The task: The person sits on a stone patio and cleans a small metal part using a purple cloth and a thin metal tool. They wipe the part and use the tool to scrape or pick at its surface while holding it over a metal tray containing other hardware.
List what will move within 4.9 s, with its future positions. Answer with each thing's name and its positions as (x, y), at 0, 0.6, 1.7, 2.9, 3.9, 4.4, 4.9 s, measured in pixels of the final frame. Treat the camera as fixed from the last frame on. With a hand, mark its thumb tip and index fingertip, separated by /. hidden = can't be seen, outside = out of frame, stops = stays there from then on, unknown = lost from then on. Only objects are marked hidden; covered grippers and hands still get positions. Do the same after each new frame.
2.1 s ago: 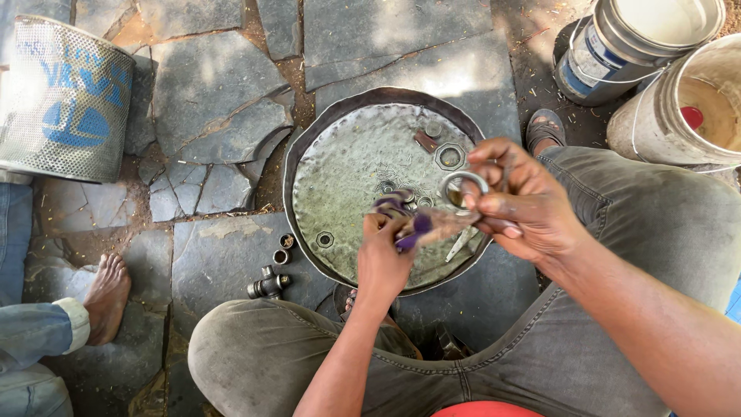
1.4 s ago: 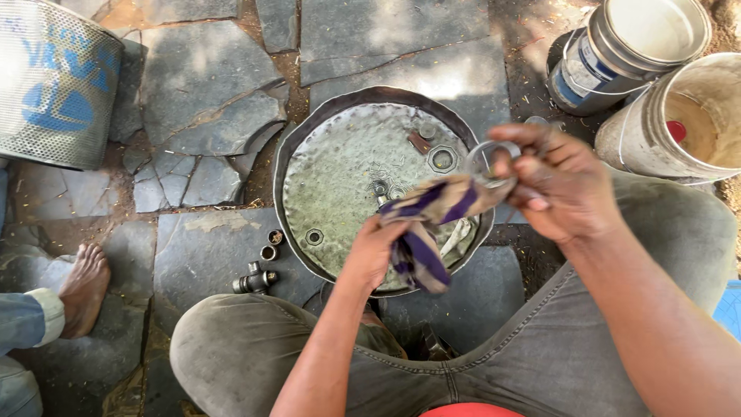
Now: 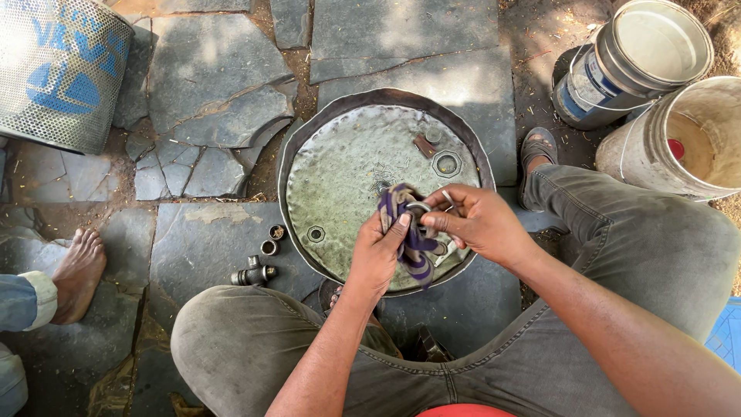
purple and beige striped cloth: (410, 234) (397, 220) (406, 225) (404, 224) (408, 224) (402, 226) (403, 215)
shiny metal ring: (418, 215) (387, 196) hidden hidden (411, 213) (397, 213) (385, 213)
left hand: (405, 217)/(413, 209) (377, 204)/(377, 194) (421, 231)/(415, 215) (418, 234)/(418, 222) (403, 220)/(406, 207) (405, 223)/(407, 211) (387, 214)/(388, 199)
right hand: (426, 221)/(425, 210) (437, 233)/(443, 179) (429, 216)/(430, 205) (436, 222)/(427, 204) (435, 227)/(424, 208) (427, 242)/(425, 224) (449, 221)/(434, 204)

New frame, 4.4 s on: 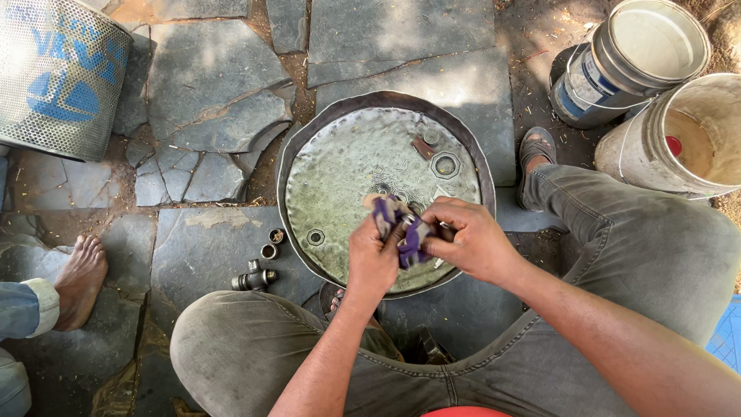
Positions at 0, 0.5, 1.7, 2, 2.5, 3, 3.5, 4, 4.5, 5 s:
purple and beige striped cloth: (401, 229) (402, 218) (381, 215) (376, 217) (375, 216) (381, 220) (374, 211) (384, 220) (395, 224) (375, 217)
thin flat metal tool: (450, 210) (453, 209) (451, 228) (447, 228) (433, 249) (441, 237) (435, 236) (430, 251) (455, 224) (442, 241)
left hand: (404, 226)/(406, 215) (386, 217)/(387, 203) (386, 217)/(385, 202) (389, 215)/(391, 205) (382, 220)/(380, 214) (387, 227)/(388, 212) (384, 224)/(386, 206) (387, 227)/(392, 208) (394, 234)/(396, 216) (386, 228)/(387, 208)
right hand: (425, 246)/(423, 228) (447, 225)/(432, 208) (473, 238)/(459, 220) (459, 239)/(450, 223) (434, 270)/(431, 252) (443, 247)/(438, 239) (444, 246)/(436, 242) (438, 267)/(431, 253) (470, 220)/(454, 223) (441, 242)/(438, 243)

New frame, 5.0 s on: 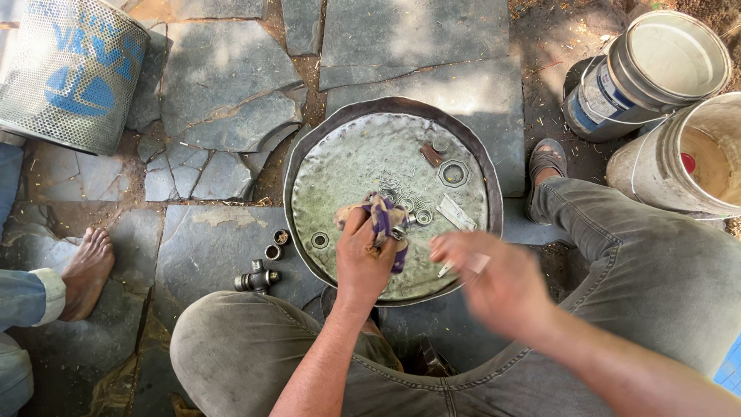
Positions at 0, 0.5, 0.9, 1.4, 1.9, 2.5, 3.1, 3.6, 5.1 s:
purple and beige striped cloth: (382, 225) (378, 226) (389, 221) (380, 212) (392, 225) (392, 219) (427, 260) (408, 242) (396, 237)
shiny metal ring: (397, 233) (391, 226) (387, 221) (399, 225) (402, 227) (410, 235) (424, 240) (418, 237) (400, 229)
thin flat metal tool: (449, 253) (398, 250) (467, 231) (444, 252) (468, 215) (469, 213) (473, 216) (432, 247) (413, 245)
left hand: (393, 236)/(395, 216) (389, 230)/(391, 217) (381, 221)/(386, 205) (390, 229)/(389, 210) (394, 236)/(393, 214) (400, 241)/(399, 221) (418, 238)/(425, 233) (412, 230)/(409, 231) (392, 220)/(396, 222)
right hand: (448, 253)/(445, 254) (428, 310)/(406, 283) (491, 240)/(473, 235) (444, 264)/(443, 254) (490, 204)/(466, 213) (492, 196)/(474, 210) (491, 192)/(478, 205) (441, 268)/(439, 256) (444, 295)/(422, 273)

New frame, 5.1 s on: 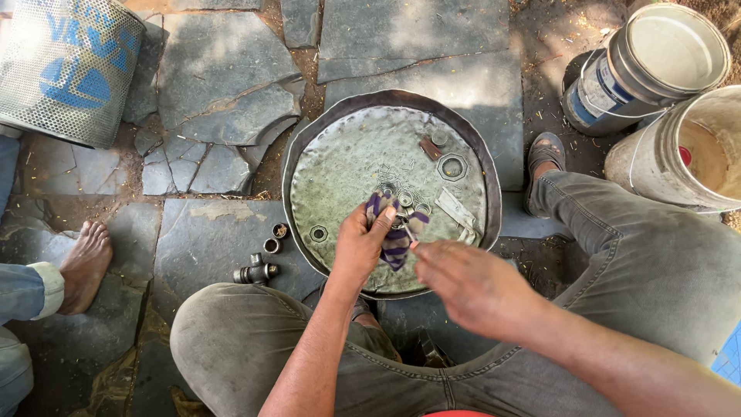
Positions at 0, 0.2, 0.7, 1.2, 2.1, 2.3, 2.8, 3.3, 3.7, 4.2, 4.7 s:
purple and beige striped cloth: (394, 229) (392, 227) (397, 231) (390, 229) (412, 224) (404, 215) (396, 215) (382, 219) (388, 228) (383, 228) (378, 222)
shiny metal ring: (398, 221) (399, 221) (398, 219) (384, 216) (424, 218) (425, 219) (425, 219) (388, 204) (390, 205) (389, 202) (381, 197)
thin flat metal tool: (411, 237) (411, 240) (437, 230) (403, 248) (455, 233) (443, 246) (444, 243) (449, 230) (453, 228) (446, 229) hidden
thin black seal ring: hidden hidden hidden hidden hidden hidden (430, 218) (426, 215) (427, 217) (427, 215) (469, 170)
left hand: (390, 212)/(394, 215) (391, 211)/(395, 212) (393, 211)/(401, 210) (376, 202)/(384, 198) (415, 221)/(418, 214) (420, 221)/(419, 217) (427, 230)/(421, 224) (375, 201)/(380, 195) (373, 202)/(378, 196) (370, 201)/(377, 196) (363, 199)/(368, 193)
right hand: (442, 287)/(420, 265) (438, 291)/(416, 271) (454, 238)/(447, 233) (430, 317)/(408, 291) (434, 221)/(442, 237) (434, 225)/(442, 240) (438, 230)/(440, 241) (441, 226)/(439, 231) (443, 232)/(435, 229) (447, 224)/(436, 223) (484, 178)/(477, 182)

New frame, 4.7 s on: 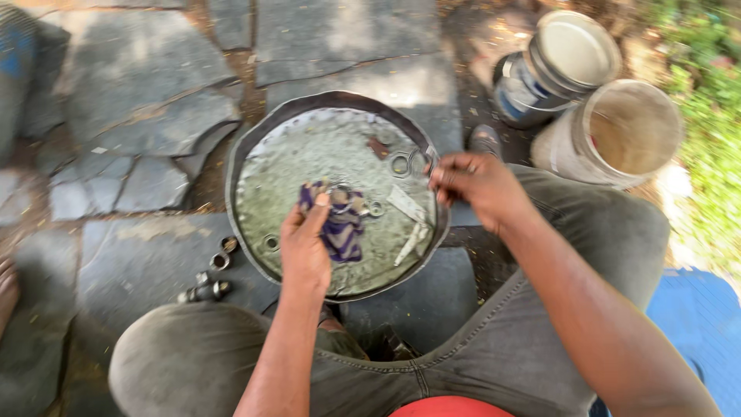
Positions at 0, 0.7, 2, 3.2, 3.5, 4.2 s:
purple and beige striped cloth: (338, 224) (328, 217) (353, 218) (356, 213) (362, 210) (370, 221)
shiny metal ring: (338, 198) (329, 196) (348, 199) (365, 189) (374, 192) (381, 208)
thin black seal ring: (421, 163) (454, 146) stops
left hand: (321, 201)/(324, 195) (313, 197)/(317, 189) (323, 201)/(327, 192) (355, 205)/(355, 194) (367, 210)/(364, 192) (369, 212)/(374, 199)
right hand: (436, 170)/(429, 175) (479, 119)/(483, 121) (386, 223)/(378, 210) (390, 197)/(386, 192) stops

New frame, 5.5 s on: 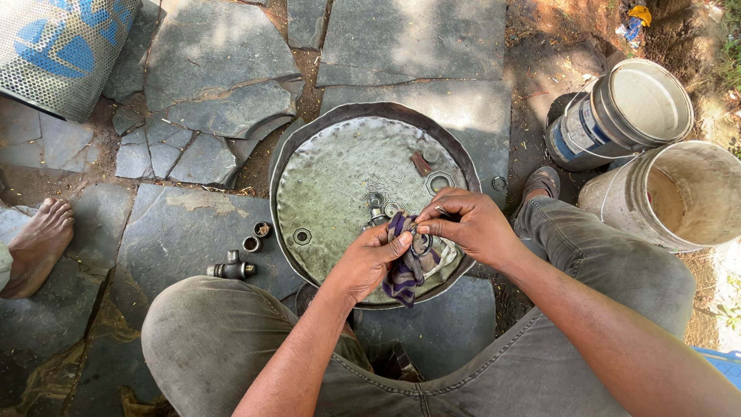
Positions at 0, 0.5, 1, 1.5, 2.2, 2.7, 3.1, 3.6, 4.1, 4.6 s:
purple and beige striped cloth: (405, 259) (393, 245) (390, 230) (396, 226) (401, 234) (400, 240) (404, 249) (391, 237) (393, 232) (373, 215)
shiny metal ring: (420, 241) (407, 224) (384, 202) (394, 202) (411, 211) (419, 217) (423, 226) (393, 202) (397, 205) (377, 191)
thin flat metal tool: (443, 213) (460, 196) (444, 208) (434, 224) (444, 210) (450, 200) (452, 202) (460, 202) (429, 234) (546, 208)
left hand: (405, 232)/(417, 235) (395, 221)/(402, 224) (368, 207)/(376, 193) (377, 215)/(382, 202) (393, 224)/(397, 211) (404, 229)/(408, 221) (414, 233)/(422, 231) (381, 211)/(386, 207) (383, 213)/(389, 210) (364, 198)/(373, 186)
right hand: (423, 229)/(420, 221) (442, 203)/(437, 202) (420, 220)/(416, 203) (417, 227)/(421, 218) (435, 211)/(428, 205) (437, 213)/(434, 217) (437, 216)/(432, 211) (476, 187)/(461, 195) (431, 242)/(426, 231) (547, 208)/(533, 168)

